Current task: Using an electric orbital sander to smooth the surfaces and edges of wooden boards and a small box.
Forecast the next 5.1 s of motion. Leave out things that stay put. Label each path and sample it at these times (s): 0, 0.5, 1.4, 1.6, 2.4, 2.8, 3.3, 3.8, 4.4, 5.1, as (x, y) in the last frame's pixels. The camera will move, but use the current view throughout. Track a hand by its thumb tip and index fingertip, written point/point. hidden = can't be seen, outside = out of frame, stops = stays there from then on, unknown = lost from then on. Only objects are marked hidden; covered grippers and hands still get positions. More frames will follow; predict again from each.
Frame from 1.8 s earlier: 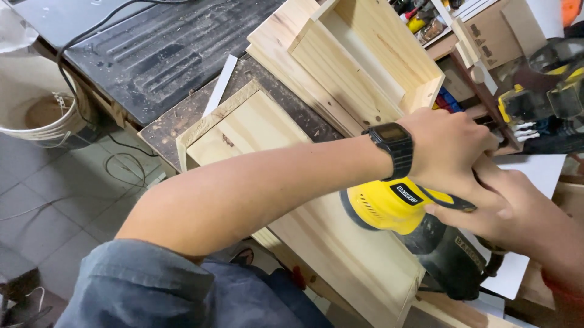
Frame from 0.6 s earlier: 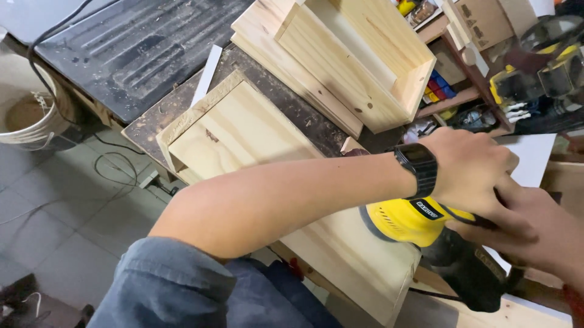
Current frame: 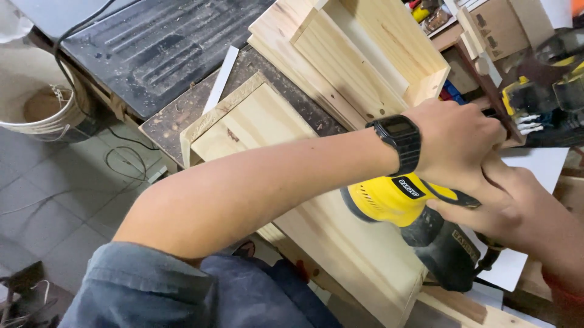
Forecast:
yellow and black orbital sander: (414, 202) (422, 208) (412, 194) (408, 197) (408, 199) (409, 193) (405, 182) (408, 193) (396, 177) (395, 176)
left hand: (520, 208)/(477, 159) (524, 213)/(471, 173) (514, 200)/(496, 141) (514, 200)/(461, 151) (513, 199)/(453, 155) (512, 195)/(455, 152) (504, 189)/(455, 138) (510, 191)/(449, 150) (491, 154)/(452, 132) (494, 161)/(452, 130)
right hand: (438, 209)/(440, 158) (441, 212)/(451, 170) (434, 196)/(447, 147) (426, 198)/(444, 146) (426, 197)/(447, 146) (427, 194)/(445, 134) (425, 186)/(435, 138) (426, 193)/(438, 146) (422, 181)/(411, 155) (426, 178)/(409, 161)

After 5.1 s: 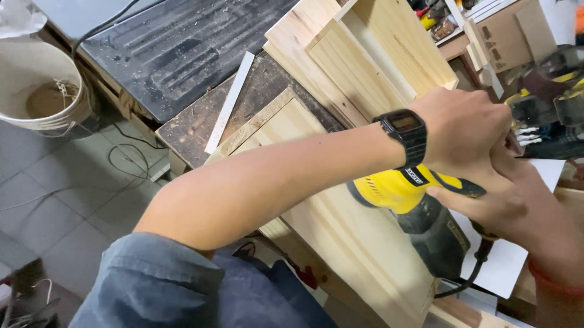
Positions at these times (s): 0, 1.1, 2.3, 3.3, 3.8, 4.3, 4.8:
yellow and black orbital sander: (418, 191) (417, 192) (415, 176) (406, 167) (410, 170) (395, 158) (391, 157)
left hand: (523, 185)/(478, 151) (531, 189)/(471, 150) (525, 177)/(470, 134) (517, 170)/(456, 124) (518, 160)/(463, 120) (512, 140)/(458, 103) (505, 143)/(444, 105)
right hand: (446, 193)/(431, 177) (436, 193)/(449, 157) (466, 182)/(429, 175) (423, 169)/(435, 113) (431, 176)/(443, 121) (420, 160)/(434, 103) (409, 155)/(420, 98)

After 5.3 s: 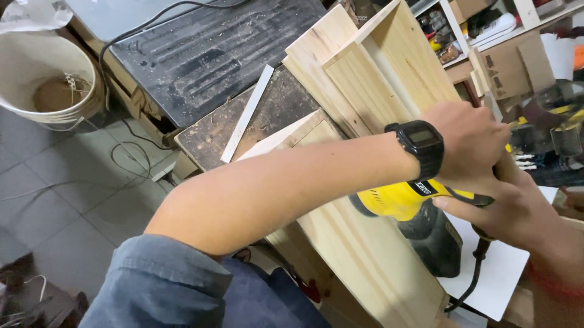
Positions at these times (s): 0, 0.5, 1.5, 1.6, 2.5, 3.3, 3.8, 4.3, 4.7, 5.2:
yellow and black orbital sander: (422, 200) (394, 155) (435, 206) (442, 198) (432, 171) (421, 151) (424, 156) (418, 145) (413, 143) (413, 135)
left hand: (532, 196)/(483, 151) (505, 137)/(440, 96) (525, 223)/(507, 158) (532, 239)/(565, 213) (492, 248)/(519, 172) (476, 235)/(503, 155) (484, 241)/(510, 161) (481, 234)/(499, 149) (481, 232)/(496, 148) (486, 229)/(491, 137)
right hand: (443, 205)/(469, 138) (407, 145)/(418, 97) (480, 219)/(486, 161) (488, 209)/(487, 151) (475, 178)/(464, 111) (456, 159)/(459, 92) (471, 165)/(461, 97) (458, 153)/(458, 81) (445, 158)/(451, 79) (448, 154)/(455, 72)

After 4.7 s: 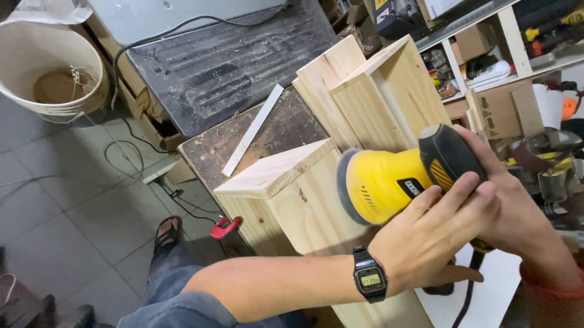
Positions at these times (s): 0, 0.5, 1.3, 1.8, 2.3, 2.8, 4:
yellow and black orbital sander: (415, 186) (415, 178) (415, 173) (410, 170) (407, 169) (406, 169) (402, 165)
left hand: (475, 282)/(496, 203) (481, 280)/(492, 191) (478, 273)/(488, 189) (477, 268)/(484, 184) (482, 264)/(480, 183) (484, 263)/(481, 184) (487, 247)/(481, 175)
right hand: (445, 204)/(456, 130) (447, 200)/(460, 123) (446, 190)/(462, 117) (441, 184)/(450, 115) (456, 170)/(452, 117) (441, 178)/(448, 115) (439, 165)/(448, 109)

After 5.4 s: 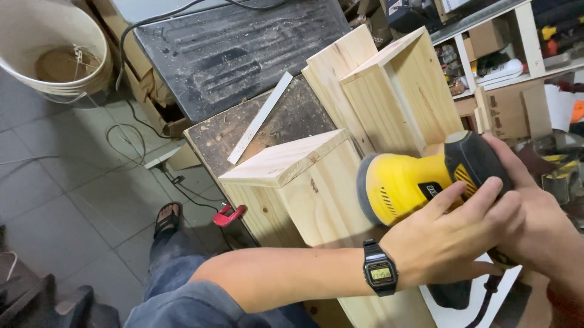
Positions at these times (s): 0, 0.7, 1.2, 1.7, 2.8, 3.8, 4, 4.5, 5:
yellow and black orbital sander: (434, 189) (434, 183) (425, 176) (430, 181) (431, 182) (426, 178) (424, 173) (418, 160) (408, 151)
left hand: (497, 261)/(514, 209) (489, 265)/(514, 202) (492, 254)/(510, 194) (495, 262)/(511, 199) (495, 258)/(512, 200) (500, 265)/(504, 194) (504, 258)/(507, 186) (503, 248)/(499, 177) (504, 239)/(492, 158)
right hand: (514, 175)/(494, 139) (475, 199)/(488, 131) (469, 202)/(481, 123) (498, 180)/(486, 135) (466, 206)/(485, 132) (465, 200)/(478, 129) (459, 194)/(477, 122) (448, 175)/(471, 106) (446, 155)/(468, 89)

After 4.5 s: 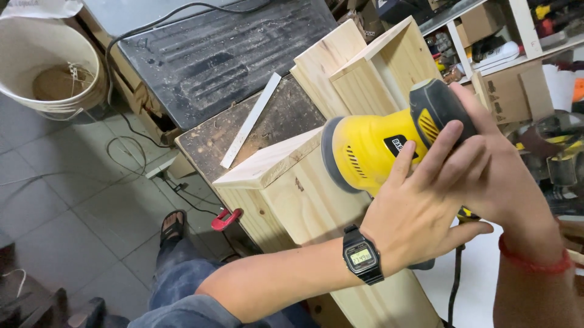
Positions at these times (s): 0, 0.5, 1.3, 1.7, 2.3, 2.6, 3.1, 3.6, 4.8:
yellow and black orbital sander: (401, 148) (387, 139) (378, 131) (397, 164) (414, 171) (407, 161) (408, 156) (403, 142) (388, 165)
left hand: (492, 231)/(483, 158) (490, 222)/(472, 139) (480, 204)/(462, 127) (496, 230)/(478, 169) (483, 249)/(497, 178) (482, 238)/(490, 167) (480, 233)/(493, 155) (474, 224)/(484, 147) (391, 314)/(366, 309)
right hand: (431, 160)/(448, 88) (425, 140)/(440, 71) (414, 129)/(433, 57) (438, 180)/(448, 98) (459, 189)/(455, 119) (459, 183)/(457, 100) (458, 174)/(458, 87) (448, 158)/(455, 79) (404, 151)/(395, 164)

